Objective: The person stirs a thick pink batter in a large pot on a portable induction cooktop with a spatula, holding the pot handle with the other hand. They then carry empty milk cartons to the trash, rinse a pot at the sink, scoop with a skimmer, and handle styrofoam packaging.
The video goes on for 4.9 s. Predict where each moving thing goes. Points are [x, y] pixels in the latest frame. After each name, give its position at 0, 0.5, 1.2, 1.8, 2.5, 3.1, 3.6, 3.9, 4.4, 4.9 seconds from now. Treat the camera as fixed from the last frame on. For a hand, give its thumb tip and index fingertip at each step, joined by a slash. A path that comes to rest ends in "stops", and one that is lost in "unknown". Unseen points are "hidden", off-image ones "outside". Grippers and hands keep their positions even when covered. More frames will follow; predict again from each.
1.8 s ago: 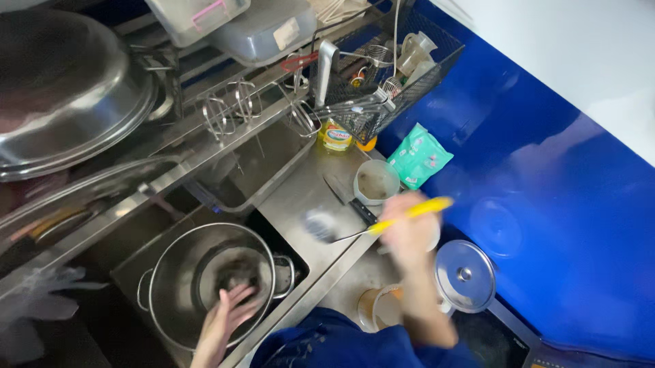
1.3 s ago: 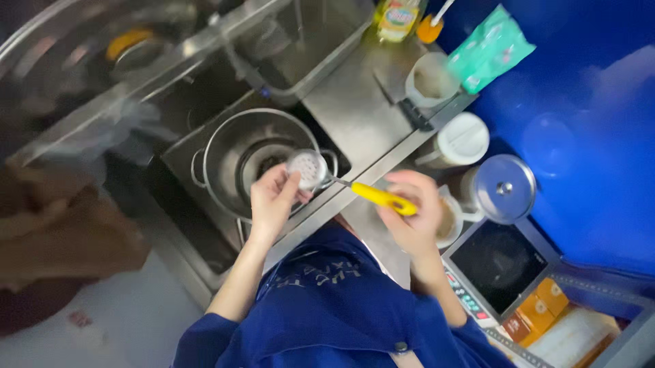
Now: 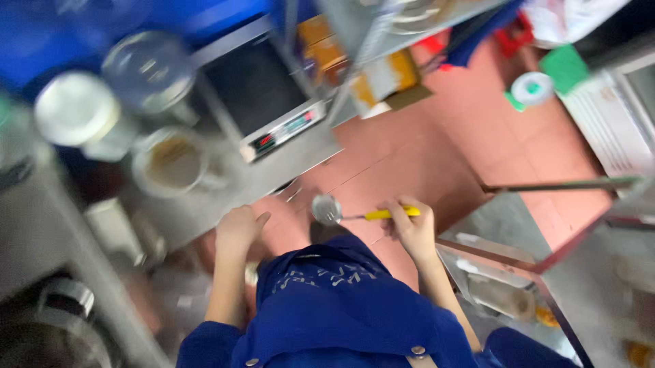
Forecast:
yellow-handled metal skimmer: [366, 216] [493, 204] [618, 172] outside [470, 242] [241, 328] outside outside [34, 364] outside
left hand: [271, 214]/[251, 219] [378, 161]/[368, 153] [538, 108]/[530, 101] [630, 146]/[619, 142] [455, 237]/[468, 221] [238, 311]/[255, 303] outside/[67, 354] outside [13, 353]/[32, 335] outside
right hand: [392, 202]/[382, 210] [533, 196]/[510, 203] outside/[632, 181] outside [378, 165]/[376, 174] [201, 123]/[173, 112] outside outside outside unknown

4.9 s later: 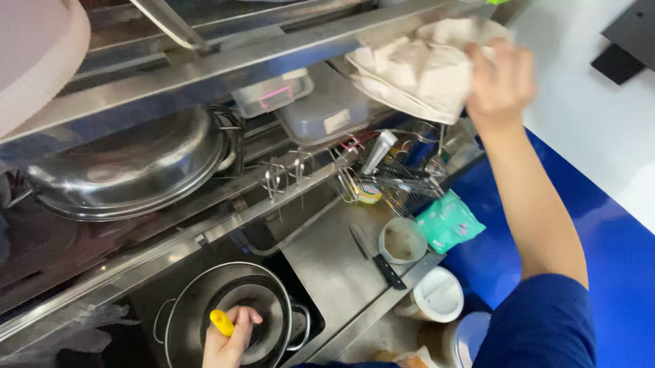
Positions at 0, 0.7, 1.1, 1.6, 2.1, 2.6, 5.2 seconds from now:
yellow-handled metal skimmer: [227, 328] [309, 355] [269, 325] [279, 324] [256, 310] [257, 302] hidden
stack of cream mold trays: [422, 70] [373, 345] [323, 336] [335, 343] [301, 355] [299, 355] outside
flexible white mold tray: hidden hidden hidden hidden [420, 354] [512, 329] [389, 87]
left hand: [245, 314]/[256, 321] outside/[336, 333] [311, 354]/[302, 320] [307, 349]/[311, 311] outside/[304, 320] outside/[305, 319] outside/[241, 363]
right hand: [478, 67]/[475, 48] outside/[441, 366] outside outside [478, 359]/outside outside [432, 61]/[438, 53]

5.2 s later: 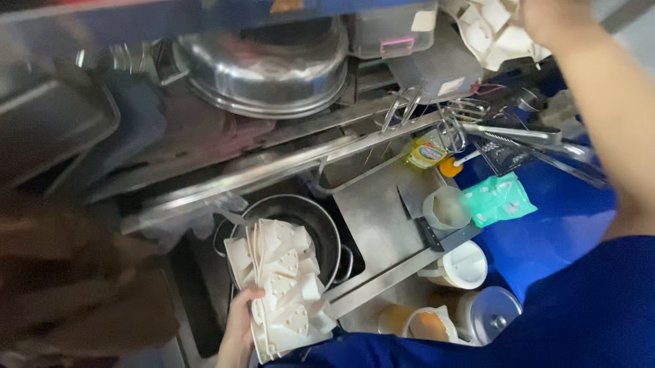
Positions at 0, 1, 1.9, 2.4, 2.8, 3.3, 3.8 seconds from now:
stack of cream mold trays: [278, 286] [281, 282] [293, 302] [289, 309] [289, 311] [283, 328] outside
flexible white mold tray: [499, 33] [480, 28] [488, 60] [488, 60] [488, 60] hidden hidden
white wedge-cavity mold tray: hidden hidden hidden hidden hidden [408, 305] outside
left hand: [260, 293]/[276, 282] [264, 294]/[276, 281] [278, 315]/[288, 291] [273, 321]/[274, 290] [273, 323]/[276, 292] [267, 346]/[268, 306] outside
right hand: [526, 19]/[535, 12] [507, 21]/outside unknown

